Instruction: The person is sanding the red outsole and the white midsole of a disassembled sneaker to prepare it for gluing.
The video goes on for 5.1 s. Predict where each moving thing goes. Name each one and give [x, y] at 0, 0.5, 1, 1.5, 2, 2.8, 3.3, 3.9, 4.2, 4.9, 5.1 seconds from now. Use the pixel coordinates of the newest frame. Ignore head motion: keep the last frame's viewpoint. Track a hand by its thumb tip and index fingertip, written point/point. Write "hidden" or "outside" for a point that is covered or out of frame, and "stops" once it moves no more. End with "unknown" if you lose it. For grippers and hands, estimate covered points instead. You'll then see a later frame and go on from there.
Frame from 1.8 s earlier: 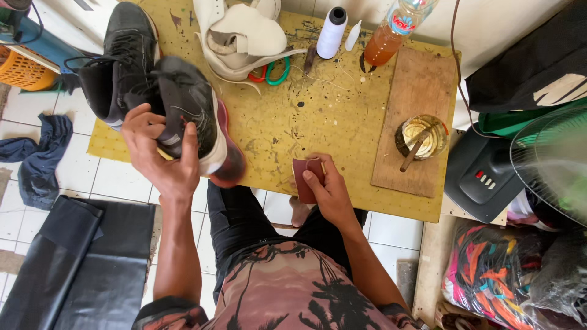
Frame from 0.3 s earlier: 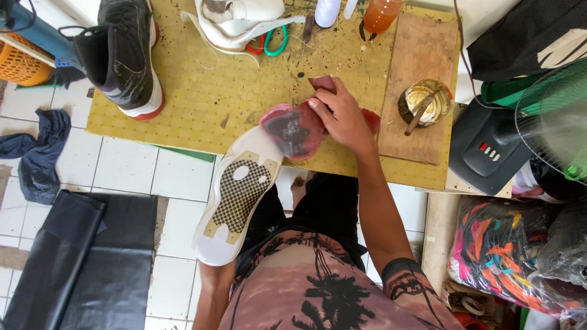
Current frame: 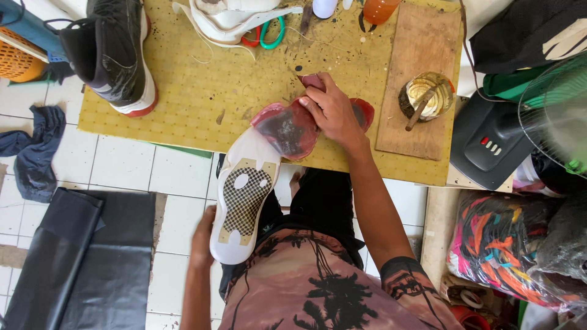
black sneaker with white midsole and peeled red outsole: [259, 158] [272, 157] [284, 163] [278, 166] [280, 164] [284, 158] [280, 163] [286, 162] stops
folded reddish-brown sandpaper: [312, 82] [325, 83] [352, 68] [306, 126] [302, 108] [302, 102] [297, 115] [311, 93] [302, 92] [302, 103] [301, 106]
left hand: [210, 212]/[225, 207] [287, 144]/[283, 108] [291, 131]/[293, 137] [286, 119]/[299, 119] [301, 74]/[326, 87] [295, 72]/[327, 90] [300, 82]/[322, 96] [315, 73]/[329, 73] [299, 75]/[314, 84] [309, 75]/[326, 64] [305, 80]/[322, 72]
right hand: [304, 101]/[304, 107] [312, 108]/[309, 104] [345, 75]/[337, 68] [305, 142]/[299, 118] [298, 130]/[295, 109] [298, 124]/[294, 105] [293, 137]/[289, 117] [309, 112]/[308, 97] [300, 104]/[301, 96] [305, 114]/[299, 101] [305, 118]/[299, 106]

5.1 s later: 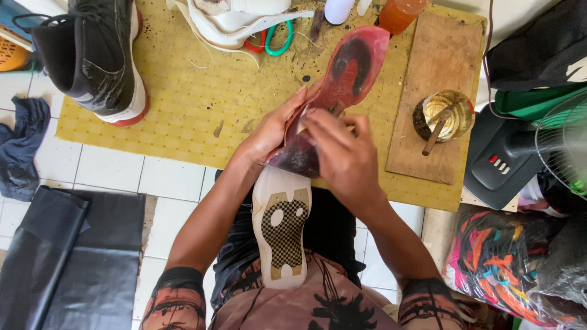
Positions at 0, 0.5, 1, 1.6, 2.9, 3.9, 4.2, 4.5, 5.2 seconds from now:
folded reddish-brown sandpaper: [307, 125] [292, 143] [311, 118] [302, 130] [304, 135] [295, 148] [309, 122] [285, 146] [295, 145]
left hand: [313, 95]/[331, 84] [310, 90]/[331, 71] [312, 89]/[318, 79] [307, 91]/[327, 63] [337, 80]/[348, 68] [329, 90]/[346, 64] [326, 102]/[332, 74] [314, 93]/[320, 74] [317, 83]/[338, 102]
right hand: [311, 139]/[305, 125] [297, 153]/[290, 139] [318, 134]/[308, 122] [305, 145]/[299, 128] [317, 148]/[300, 139] [301, 160]/[291, 155] [317, 132]/[305, 127] [295, 156]/[283, 154] [302, 157]/[291, 154]

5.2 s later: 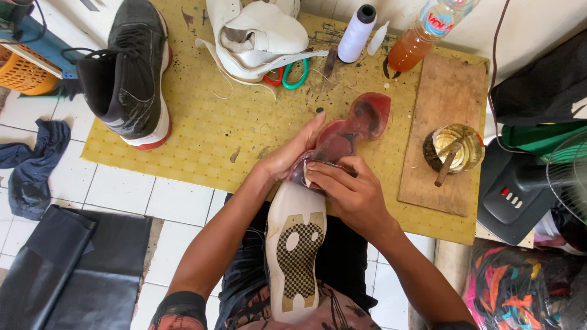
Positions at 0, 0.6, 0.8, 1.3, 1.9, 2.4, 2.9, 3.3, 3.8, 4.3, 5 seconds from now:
folded reddish-brown sandpaper: [311, 173] [320, 163] [319, 165] [322, 161] [317, 164] [328, 149] [318, 159] [316, 158] [306, 182] [314, 175] [325, 164]
left hand: [332, 115]/[350, 133] [365, 148]/[372, 125] [352, 127]/[359, 130] [341, 140]/[351, 145] [348, 145]/[354, 122] [344, 143]/[356, 126] [348, 126]/[359, 129] [341, 142]/[355, 131] [347, 124]/[364, 145] [348, 135]/[363, 148] [329, 104]/[345, 120]
right hand: [317, 185]/[307, 181] [327, 175]/[317, 169] [325, 179]/[313, 172] [335, 170]/[320, 166] [324, 172]/[314, 169] [329, 159]/[323, 152] [321, 168]/[313, 162] [317, 168]/[313, 160] [310, 197]/[293, 192] [324, 184]/[312, 181] [318, 187]/[319, 166]

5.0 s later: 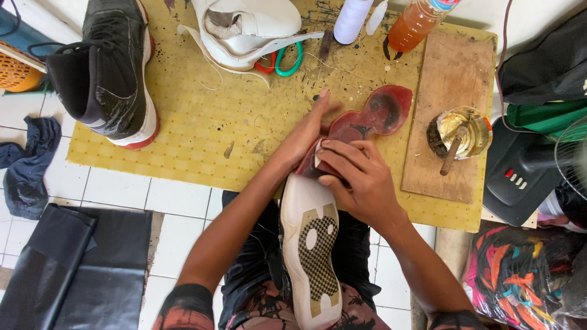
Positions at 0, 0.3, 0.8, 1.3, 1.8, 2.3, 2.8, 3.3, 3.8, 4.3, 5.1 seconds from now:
black sneaker with white midsole and peeled red outsole: [308, 197] [314, 196] [327, 204] [313, 200] [302, 203] [302, 196] [304, 200] [301, 199] [298, 203] [314, 230] [308, 220]
folded reddish-brown sandpaper: [324, 158] [332, 158] [340, 161] [335, 173] [317, 182] [331, 169] [335, 169] [322, 172] [335, 155] [310, 173] [304, 170]
left hand: [326, 92]/[344, 107] [275, 214]/[300, 201] [301, 219]/[314, 190] [318, 159]/[328, 177] [316, 153]/[328, 160] [317, 154]/[329, 159] [314, 157]/[326, 157] [309, 153]/[328, 152] [302, 156]/[319, 139] [290, 195]/[298, 180] [288, 192]/[308, 143]
right hand: [317, 183]/[318, 159] [331, 171]/[327, 155] [324, 173]/[339, 169] [321, 173]/[332, 167] [305, 183]/[311, 178] [316, 170]/[320, 164] [323, 169]/[333, 163] [309, 173]/[318, 167] [322, 157]/[334, 148] [299, 197]/[296, 173] [304, 189]/[292, 177]

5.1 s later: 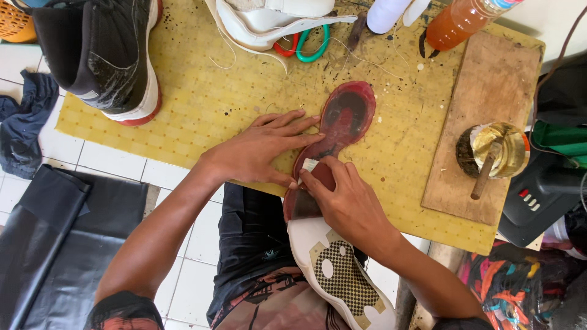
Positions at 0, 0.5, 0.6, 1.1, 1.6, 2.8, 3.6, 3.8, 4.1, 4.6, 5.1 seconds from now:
folded reddish-brown sandpaper: [316, 171] [318, 156] [316, 159] [306, 166] [337, 152] [333, 150] [351, 146] [348, 151] [349, 144] [328, 157] [347, 168]
left hand: [296, 193]/[324, 142] [292, 200]/[324, 139] [292, 202]/[324, 138] [292, 206]/[325, 136] [303, 207]/[325, 136] [339, 177]/[333, 135] [334, 191]/[330, 136] [333, 191]/[332, 136] [333, 189]/[331, 133] [329, 190]/[333, 127] [335, 192]/[331, 118]
right hand: [314, 192]/[303, 177] [318, 175]/[313, 160] [310, 188]/[312, 156] [309, 182]/[302, 175] [329, 171]/[333, 121] [322, 165]/[323, 141] [342, 160]/[345, 142] [336, 169]/[347, 148] [359, 145]/[344, 144] [319, 171]/[331, 171] [352, 159]/[338, 169]

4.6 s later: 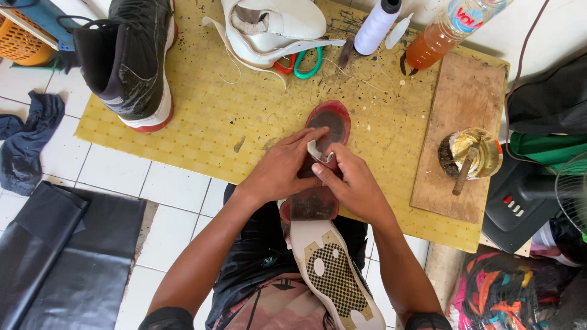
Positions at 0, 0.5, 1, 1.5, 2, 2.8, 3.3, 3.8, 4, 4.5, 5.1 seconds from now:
folded reddish-brown sandpaper: [324, 159] [341, 166] [342, 159] [319, 148] [314, 147] [312, 166] [321, 135] [321, 146] [313, 170] [320, 146] [317, 144]
left hand: [326, 189]/[327, 132] [331, 190]/[326, 124] [325, 191]/[326, 124] [315, 190]/[324, 127] [313, 189]/[324, 125] [311, 188]/[323, 124] [314, 188]/[321, 121] [311, 194]/[320, 120] stops
right hand: [316, 171]/[327, 171] [345, 156]/[333, 167] [328, 166]/[381, 105] [319, 157]/[316, 146] [311, 159]/[317, 152] [308, 175]/[311, 168] [321, 144]/[320, 140] [328, 146]/[318, 140] [321, 171]/[312, 167] [326, 142]/[317, 142] [319, 145]/[315, 138]

